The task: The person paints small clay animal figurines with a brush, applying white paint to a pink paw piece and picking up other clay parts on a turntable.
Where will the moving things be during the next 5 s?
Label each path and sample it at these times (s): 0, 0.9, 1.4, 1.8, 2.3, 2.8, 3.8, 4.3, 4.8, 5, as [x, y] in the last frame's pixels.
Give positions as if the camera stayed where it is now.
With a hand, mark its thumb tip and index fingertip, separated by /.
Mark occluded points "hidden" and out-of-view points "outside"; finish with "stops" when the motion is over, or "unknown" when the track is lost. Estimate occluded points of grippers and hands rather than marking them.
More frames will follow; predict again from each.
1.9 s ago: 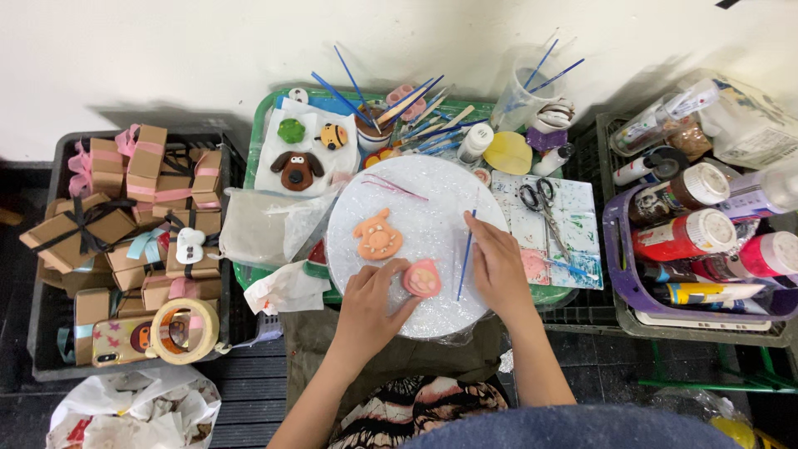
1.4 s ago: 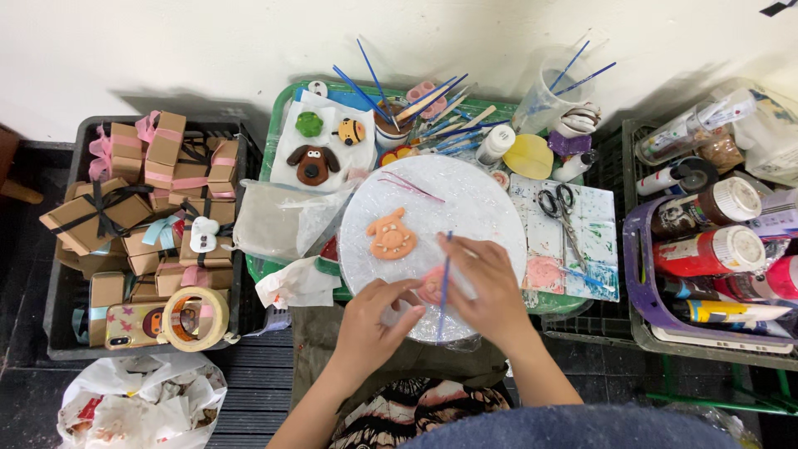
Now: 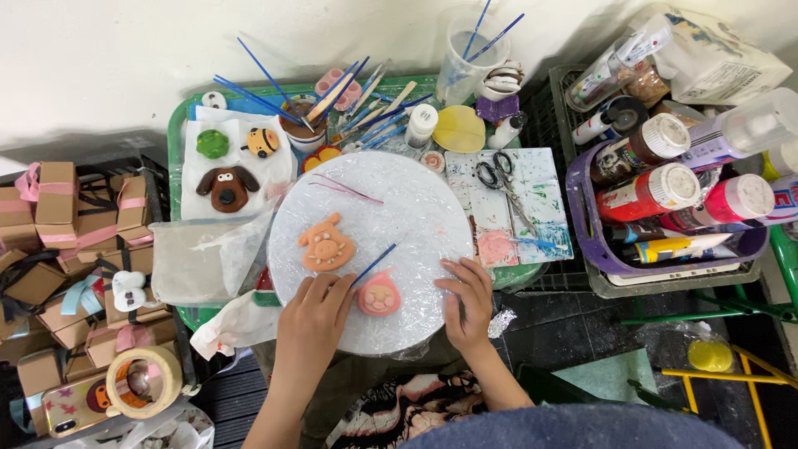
thin blue detail paintbrush: [378, 259] [349, 276] stops
dark blue flat paintbrush: [339, 91] [336, 82] [361, 62] [363, 66] [375, 71] [362, 77] [357, 73] [355, 69] [216, 301] [197, 313]
left hand: [353, 293]/[352, 276] [317, 270]/[293, 247] [311, 269]/[290, 250] [313, 270]/[292, 250] [197, 321]/[168, 310] [200, 337]/[192, 328] [203, 341]/[199, 333] [204, 341]/[193, 331] [194, 355]/[157, 340] [199, 354]/[166, 344]
right hand: [448, 294]/[440, 283] [333, 79]/[332, 83] [366, 55]/[361, 50] [362, 54]/[368, 63] [377, 62]/[378, 64] [363, 59]/[371, 66] [363, 65]/[368, 63] [351, 56]/[360, 57] [224, 300]/[224, 298] [206, 312]/[207, 308]

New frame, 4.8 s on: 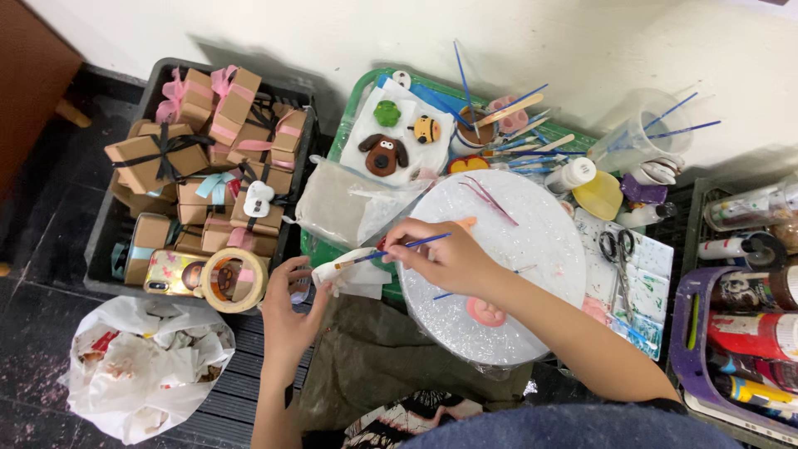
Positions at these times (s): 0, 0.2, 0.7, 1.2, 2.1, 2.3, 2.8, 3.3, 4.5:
dark blue flat paintbrush: [393, 251] [372, 253] [356, 255] [362, 227] [522, 117] [558, 96] [547, 108] [562, 110] [343, 249]
left hand: [325, 285]/[305, 258] [326, 286]/[306, 264] [331, 279]/[323, 273] [329, 281]/[321, 277] stops
right hand: [392, 252]/[389, 251] [372, 255]/[370, 252] [353, 259]/[364, 252] [355, 220]/[358, 222] [503, 107]/[496, 115] [555, 80]/[552, 92] [546, 94]/[544, 103] [564, 99]/[557, 108] [333, 255]/[342, 248]

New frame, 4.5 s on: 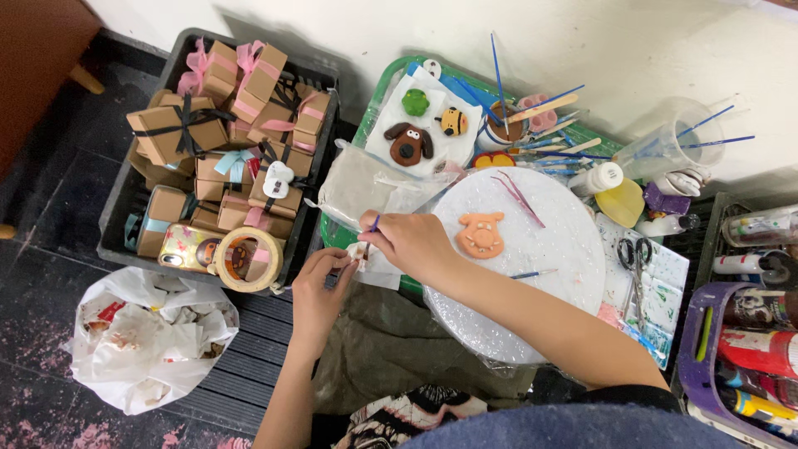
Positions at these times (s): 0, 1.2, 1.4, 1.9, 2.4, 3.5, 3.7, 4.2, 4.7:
dark blue flat paintbrush: [372, 233] [702, 324] [712, 408] [666, 384] [663, 386] [676, 416] [623, 369] [592, 333] [595, 331]
left hand: [354, 265]/[343, 262] [412, 286]/[408, 270] [470, 305]/[474, 295] [469, 313]/[472, 307] [469, 314]/[471, 311] [470, 314]/[467, 317] [478, 320]/[474, 316] [529, 335]/[508, 292] [518, 327]/[507, 292]
right hand: [361, 238]/[370, 231] [730, 326]/[715, 331] [704, 386]/[693, 384] [661, 370]/[655, 363] [654, 369]/[646, 361] [660, 386]/[649, 380] [614, 357]/[601, 348] [578, 319]/[567, 313] [580, 319]/[568, 313]

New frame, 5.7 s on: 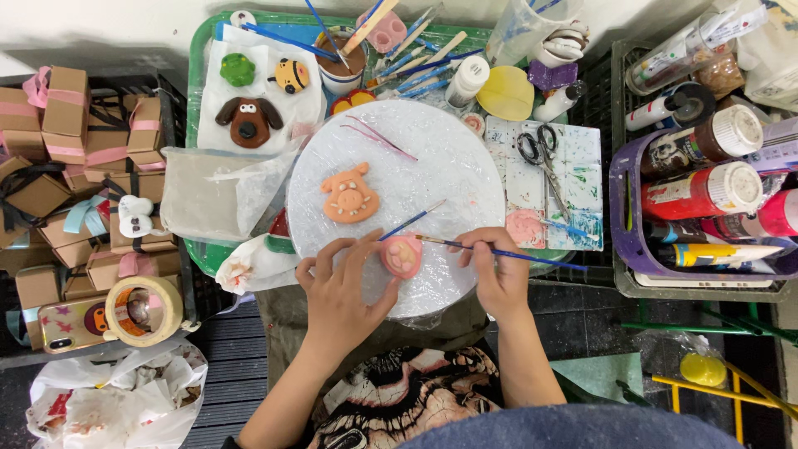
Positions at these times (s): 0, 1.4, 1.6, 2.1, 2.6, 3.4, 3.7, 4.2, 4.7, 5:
dark blue flat paintbrush: [500, 252] [496, 286] [502, 282] [495, 274] [503, 288] [494, 313] [488, 310] [485, 298] [496, 317] [489, 291]
right hand: [480, 242]/[468, 243] [474, 268]/[463, 272] [481, 265]/[468, 268] [478, 260]/[465, 260] [484, 270]/[471, 274] [472, 288]/[466, 289] [467, 288]/[459, 287] [466, 279]/[458, 277] [474, 299]/[465, 298] [471, 273]/[460, 270]

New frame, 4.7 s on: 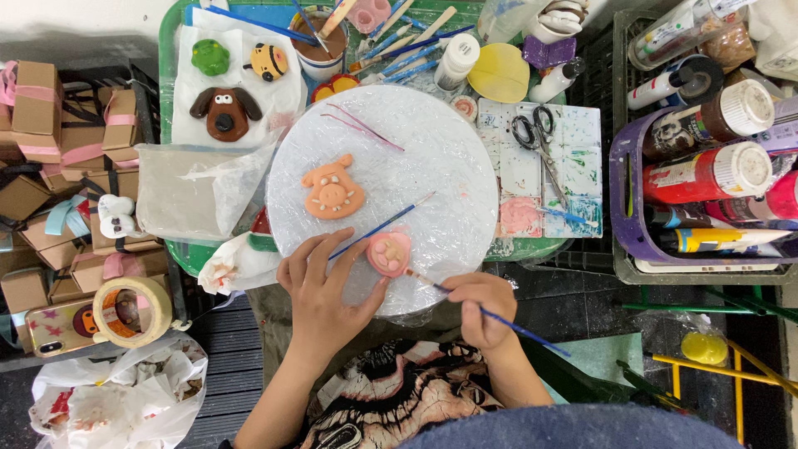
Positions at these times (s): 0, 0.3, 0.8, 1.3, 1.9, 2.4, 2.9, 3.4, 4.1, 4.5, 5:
pink clay paw piece: [388, 253] [388, 254] [387, 252] [386, 255] [381, 273] stops
dark blue flat paintbrush: [487, 312] [481, 284] [470, 265] [500, 273] [506, 321] [489, 313] [490, 318] [492, 324] [496, 327] stops
left hand: [380, 281]/[364, 243] [379, 280]/[363, 244] [369, 274]/[359, 239] [387, 280]/[364, 240] [376, 308]/[367, 246] stops
right hand: [465, 293]/[456, 293] [462, 266]/[450, 264] [450, 250]/[439, 249] [484, 259]/[472, 253] [479, 299]/[472, 291] [456, 285]/[447, 283] [457, 291]/[449, 289] [458, 294]/[451, 293] [462, 299]/[453, 298] [461, 302]/[454, 301] [462, 305]/[455, 304]

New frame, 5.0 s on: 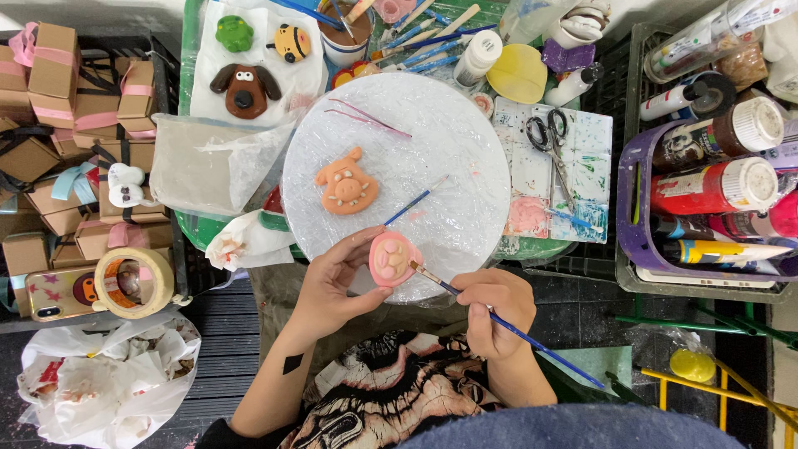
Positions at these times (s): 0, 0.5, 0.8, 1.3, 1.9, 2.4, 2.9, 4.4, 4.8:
dark blue flat paintbrush: [506, 324] [506, 329] [505, 334] [502, 336] [497, 336] [526, 299] [494, 273] [516, 258] [504, 256]
left hand: [390, 292]/[383, 230] [389, 291]/[381, 230] [390, 290]/[381, 229] [390, 289]/[382, 228] [398, 294]/[370, 238] [401, 292]/[365, 241] [404, 290]/[367, 242] [405, 293]/[369, 243] [402, 288]/[379, 232]
right hand: [474, 295]/[468, 294] [473, 300]/[467, 299] [472, 302]/[465, 301] [467, 306]/[462, 306] [463, 306]/[458, 306] [506, 286]/[494, 287] [486, 267]/[469, 272] [511, 249]/[494, 257] [511, 245]/[491, 251]

